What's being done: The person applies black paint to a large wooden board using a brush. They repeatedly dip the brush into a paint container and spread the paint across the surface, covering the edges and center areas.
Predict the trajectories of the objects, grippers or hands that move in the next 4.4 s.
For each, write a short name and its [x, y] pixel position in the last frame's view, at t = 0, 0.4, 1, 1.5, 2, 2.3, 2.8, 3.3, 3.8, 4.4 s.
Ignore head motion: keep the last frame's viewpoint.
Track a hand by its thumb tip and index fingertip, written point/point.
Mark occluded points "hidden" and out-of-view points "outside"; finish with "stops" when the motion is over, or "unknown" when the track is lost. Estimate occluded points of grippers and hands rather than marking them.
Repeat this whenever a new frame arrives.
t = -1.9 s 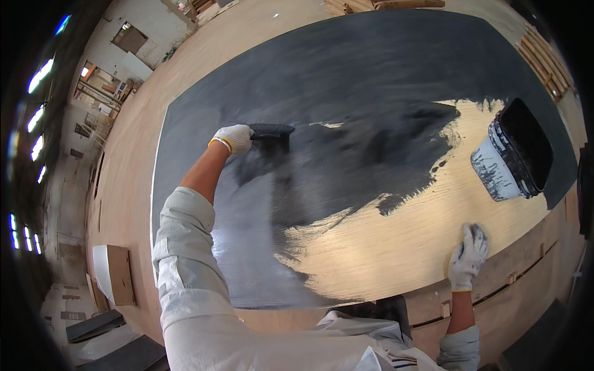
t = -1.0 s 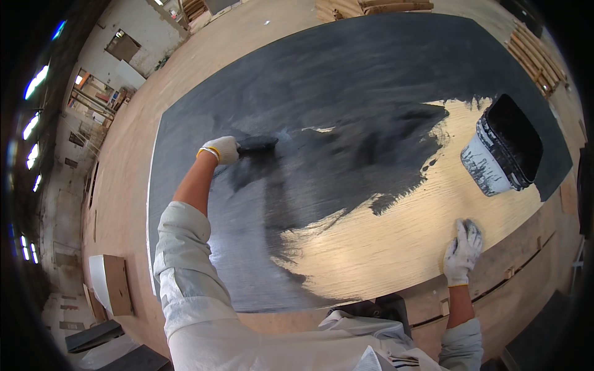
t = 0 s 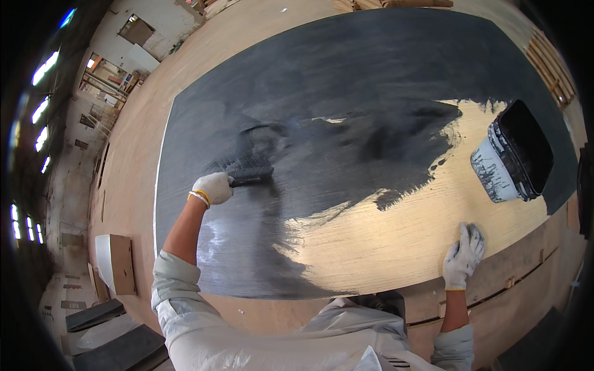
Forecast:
wide black paint brush: [249, 176] [286, 128] [323, 121] [329, 121] [374, 137] [353, 127] [414, 203] [430, 196] [550, 125] hidden
paint-stained square bucket: [513, 152] [513, 152] [513, 152] [513, 152] [513, 152] [513, 152] [513, 152] [513, 152] [509, 149] [539, 142]
left hand: [229, 187]/[230, 183] [268, 135]/[266, 135] [302, 126]/[298, 127] [310, 128]/[304, 129] [355, 145]/[344, 144] [348, 141]/[334, 142] [426, 235]/[403, 221] [420, 262]/[420, 258] [493, 170]/[487, 168] [535, 158]/[530, 157]
right hand: [457, 245]/[465, 223] [455, 242]/[464, 221] [447, 242]/[459, 223] [444, 244]/[457, 225] [445, 246]/[458, 226] [439, 250]/[449, 228] [450, 253]/[446, 226] [446, 238]/[442, 203] [558, 146]/[554, 131] [549, 128]/[543, 128]

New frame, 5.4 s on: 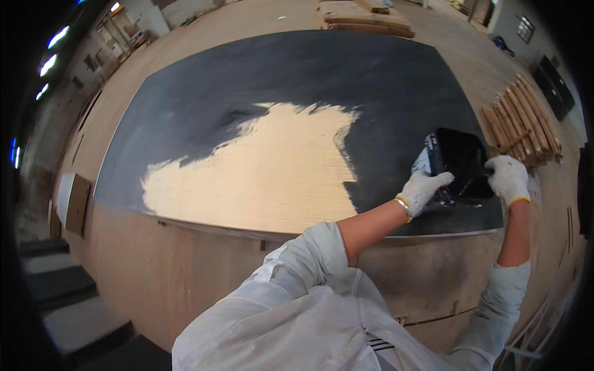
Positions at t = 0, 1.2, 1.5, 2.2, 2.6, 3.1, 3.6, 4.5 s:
wide black paint brush: [483, 173] [300, 130] [330, 208] [166, 188] [223, 206] [332, 221] [323, 138] [292, 137]
left hand: [453, 175]/[442, 180] [197, 270]/[200, 269] [206, 270]/[209, 270] [195, 282]/[197, 282] [204, 287]/[206, 287] [200, 272]/[202, 273] [220, 281]/[222, 282] [220, 306]/[222, 307]
right hand: [496, 174]/[490, 166] [317, 141]/[330, 132] [348, 232]/[359, 217] [173, 197]/[177, 191] [232, 235]/[235, 217] [337, 249]/[349, 235] [343, 152]/[339, 142] [312, 148]/[308, 137]

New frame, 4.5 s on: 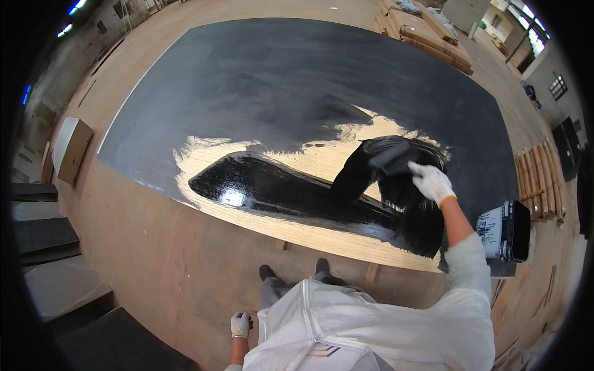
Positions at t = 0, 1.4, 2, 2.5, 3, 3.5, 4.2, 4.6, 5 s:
wide black paint brush: [394, 160] [373, 132] [380, 176] [370, 178] [218, 147] [201, 150] [229, 190] [291, 176] [355, 167]
left hand: [247, 312]/[249, 314] [230, 298]/[232, 301] [232, 307]/[233, 309] [226, 295]/[227, 297] [224, 302]/[225, 304] [221, 310]/[223, 312] [221, 307]/[222, 309] [224, 307]/[225, 308] [221, 297]/[223, 299]
right hand: [415, 179]/[409, 165] [393, 141]/[393, 141] [392, 203]/[394, 191] [380, 203]/[383, 186] [224, 158]/[231, 153] [209, 157]/[216, 152] [251, 204]/[242, 190] [309, 193]/[308, 177] [370, 188]/[368, 174]

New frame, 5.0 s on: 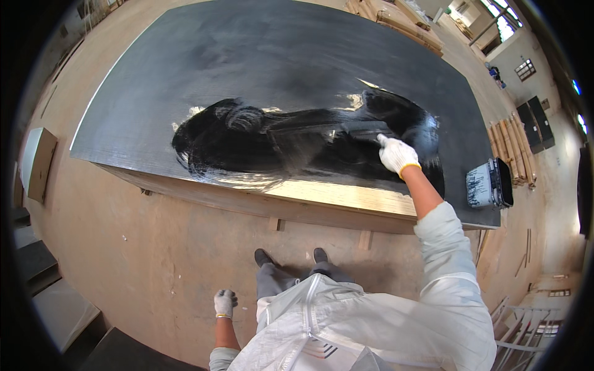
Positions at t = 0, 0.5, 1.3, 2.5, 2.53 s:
wide black paint brush: [368, 132] [366, 100] [386, 106] [445, 199] [447, 199]
left hand: [229, 290]/[231, 291] [257, 316]/[259, 317] [267, 326]/[270, 327] [262, 301]/[264, 302] [263, 303]/[264, 304]
right hand: [386, 148]/[379, 138] [386, 106]/[374, 98] [408, 120]/[394, 106] [461, 209]/[458, 196] [461, 208]/[458, 196]

